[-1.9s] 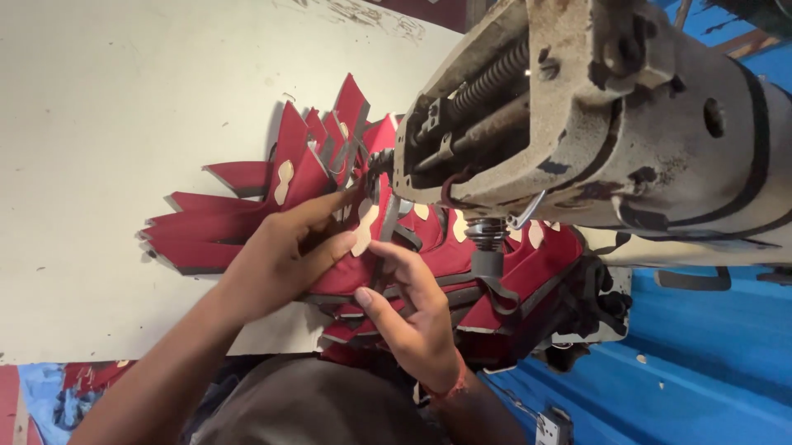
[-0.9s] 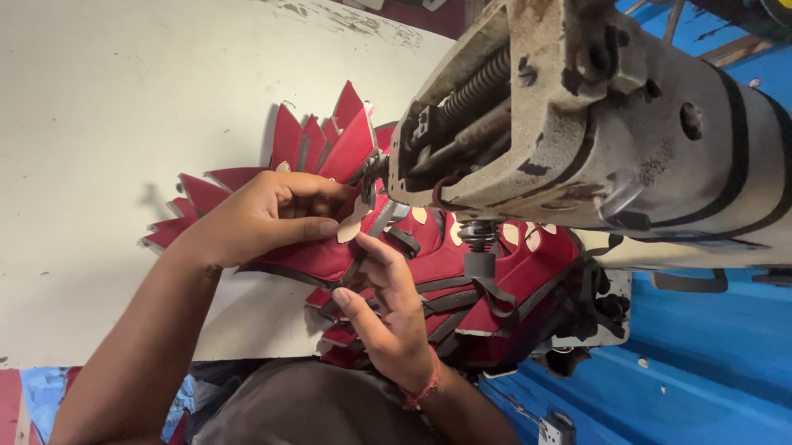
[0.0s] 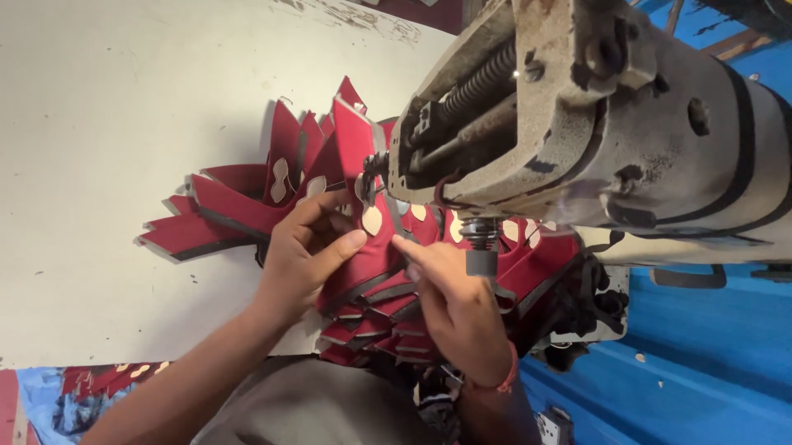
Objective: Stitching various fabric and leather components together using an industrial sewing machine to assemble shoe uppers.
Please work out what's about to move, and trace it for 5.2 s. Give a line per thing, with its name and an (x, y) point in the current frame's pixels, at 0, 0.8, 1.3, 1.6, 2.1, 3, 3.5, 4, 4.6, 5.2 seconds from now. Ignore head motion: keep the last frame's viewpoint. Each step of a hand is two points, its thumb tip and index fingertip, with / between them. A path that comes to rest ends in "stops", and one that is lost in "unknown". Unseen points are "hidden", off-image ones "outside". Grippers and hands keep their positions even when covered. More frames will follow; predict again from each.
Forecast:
red shoe upper with cream patches and grey trim: (369, 235) (355, 228) (363, 216) (371, 212) (371, 198) (371, 207) (356, 205) (369, 192) (361, 193) (359, 176)
left hand: (362, 243)/(363, 203) (343, 203)/(363, 170) (350, 208)/(361, 175) (355, 210)/(346, 173) (326, 182)/(319, 151) (330, 202)/(345, 186) (338, 216)/(341, 195) (362, 220)/(347, 206) (347, 190)/(350, 173) (338, 179)/(332, 167)
right hand: (416, 272)/(399, 236) (364, 285)/(372, 237) (385, 284)/(381, 254) (327, 329)/(325, 278) (373, 293)/(374, 268) (373, 297)/(374, 272) (325, 327)/(322, 279) (411, 284)/(417, 240) (346, 290)/(378, 224) (388, 275)/(392, 211)

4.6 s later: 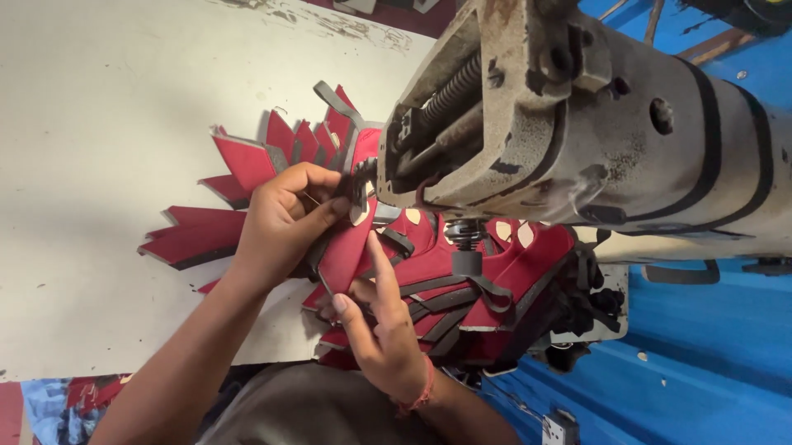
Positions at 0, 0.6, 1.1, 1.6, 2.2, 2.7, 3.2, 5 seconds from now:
red shoe upper with cream patches and grey trim: (355, 204) (353, 187) (355, 187) (355, 186) (356, 193) (358, 206) (359, 226) (360, 220)
left hand: (342, 201)/(344, 184) (333, 191)/(327, 179) (332, 195)/(319, 189) (330, 199)/(322, 187) (319, 205)/(324, 196) (347, 235)/(313, 176) (334, 212)/(337, 179) (366, 221)/(369, 164)
right hand: (342, 300)/(373, 233) (384, 284)/(387, 221) (412, 262)/(399, 220) (423, 246)/(412, 214) (412, 260)/(405, 227) (388, 293)/(391, 248) (361, 340)/(363, 274) unknown

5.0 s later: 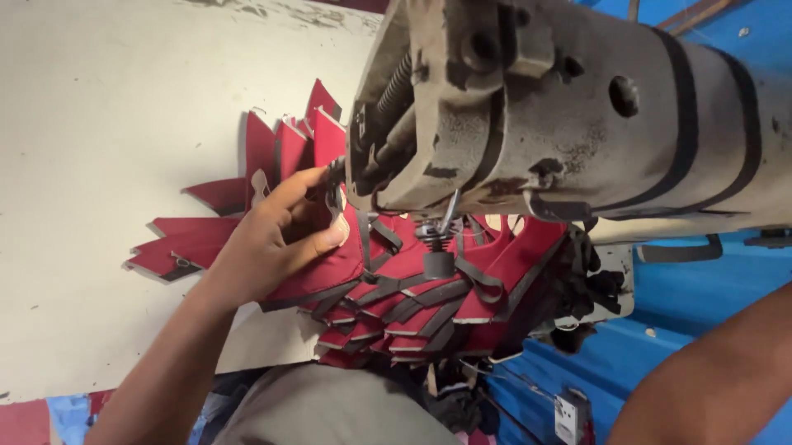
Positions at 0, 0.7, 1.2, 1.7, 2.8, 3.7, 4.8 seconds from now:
red shoe upper with cream patches and grey trim: (334, 235) (297, 212) (285, 227) (285, 227) (285, 227) hidden hidden
red shoe upper with cream patches and grey trim: (489, 260) (489, 260) (489, 271) (359, 342) (331, 260) (336, 249) (334, 233)
left hand: (341, 235)/(343, 176) (297, 203)/(311, 175) (427, 302)/(415, 268) (355, 356)/(357, 337) (316, 252)/(332, 213) (323, 246)/(329, 212) (326, 215)/(337, 193)

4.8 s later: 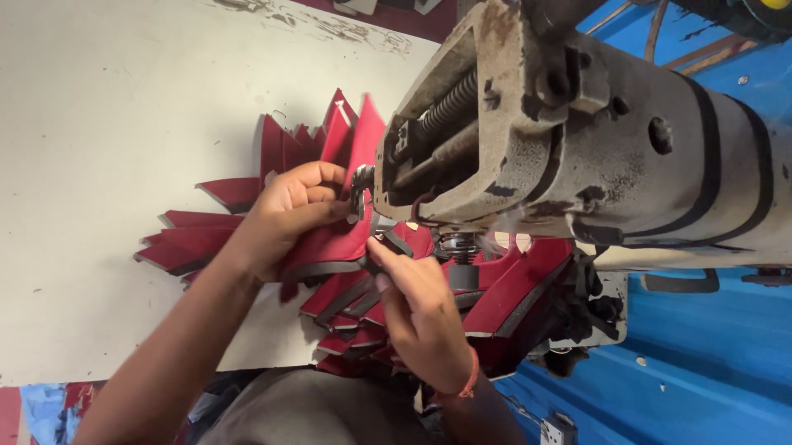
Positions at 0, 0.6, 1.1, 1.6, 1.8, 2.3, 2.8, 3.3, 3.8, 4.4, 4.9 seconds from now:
red shoe upper with cream patches and grey trim: (350, 225) (362, 209) (367, 209) (363, 223) (356, 225) (354, 216) (352, 219) (351, 208) (353, 196) stops
left hand: (346, 206)/(357, 186) (337, 205)/(328, 181) (284, 139)/(315, 139) (329, 230)/(343, 208) (325, 229)/(338, 208) (346, 241)/(339, 227) (338, 214)/(339, 199) (334, 206)/(336, 191) (332, 204)/(313, 201) (353, 259)/(329, 216) (369, 263)/(332, 201)
right hand: (382, 281)/(373, 239) (353, 304)/(359, 265) (386, 296)/(384, 256) (350, 322)/(349, 283) (309, 349)/(299, 300) (375, 309)/(374, 281) (341, 311)/(359, 257) (344, 300)/(364, 247) (402, 268)/(396, 231) (405, 261)/(400, 226) (398, 267)/(396, 230)

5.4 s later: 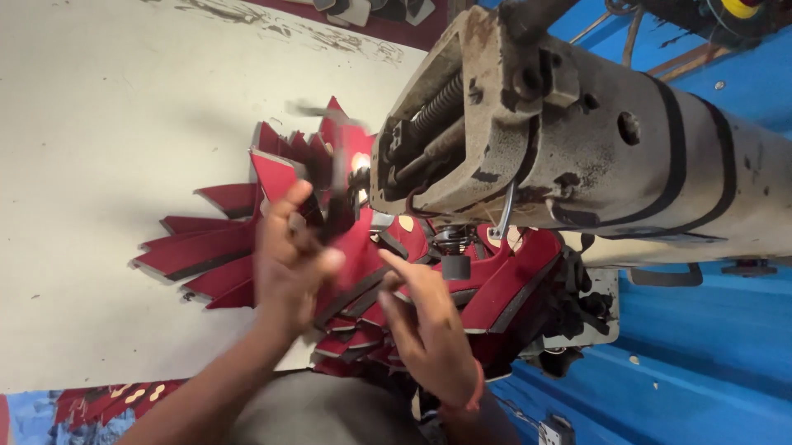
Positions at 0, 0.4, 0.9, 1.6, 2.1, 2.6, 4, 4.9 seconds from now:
red shoe upper with cream patches and grey trim: (346, 220) (365, 226) (334, 242) (343, 236) (293, 204) (258, 212) stops
red shoe upper with cream patches and grey trim: (502, 272) (502, 272) (502, 272) (502, 272) (502, 272) (502, 272) (343, 338) (351, 257)
left hand: (330, 253)/(300, 189) (299, 180)/(306, 153) (317, 230)/(332, 193) (339, 236)/(347, 175) (305, 196)/(317, 160) (289, 214)/(285, 192) (314, 367)/(335, 311) (327, 238)/(334, 211)
right hand: (388, 291)/(391, 247) (381, 287)/(387, 241) (433, 337)/(441, 294) (761, 260)/(773, 240) outside (790, 274)/outside (360, 358)/(350, 298) (352, 302)/(363, 260)

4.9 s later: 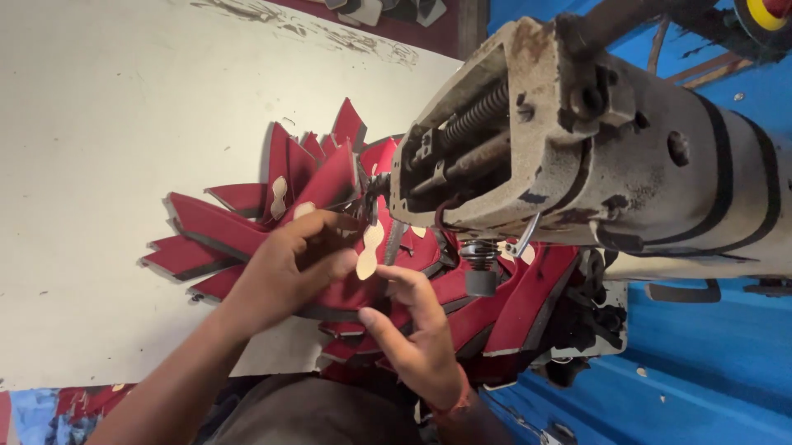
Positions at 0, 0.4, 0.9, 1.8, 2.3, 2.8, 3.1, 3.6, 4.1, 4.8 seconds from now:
red shoe upper with cream patches and grey trim: (365, 266) (357, 259) (354, 253) (366, 252) (367, 244) (361, 243) (359, 236) (370, 232) stops
left hand: (345, 248)/(352, 220) (351, 260)/(360, 223) (342, 249)/(359, 217) (363, 254)/(357, 221) (364, 236)/(355, 202) (354, 221)/(370, 183) (352, 212)/(368, 182) (350, 224)/(334, 196) (349, 218)/(330, 187) (342, 208)/(335, 177)
right hand: (367, 312)/(378, 270) (345, 311)/(367, 274) (340, 319)/(334, 288) (403, 294)/(394, 276) (370, 322)/(381, 274) (322, 362)/(349, 261) (324, 346)/(349, 254) (340, 345)/(355, 277) (354, 330)/(356, 281) (353, 319)/(358, 274)

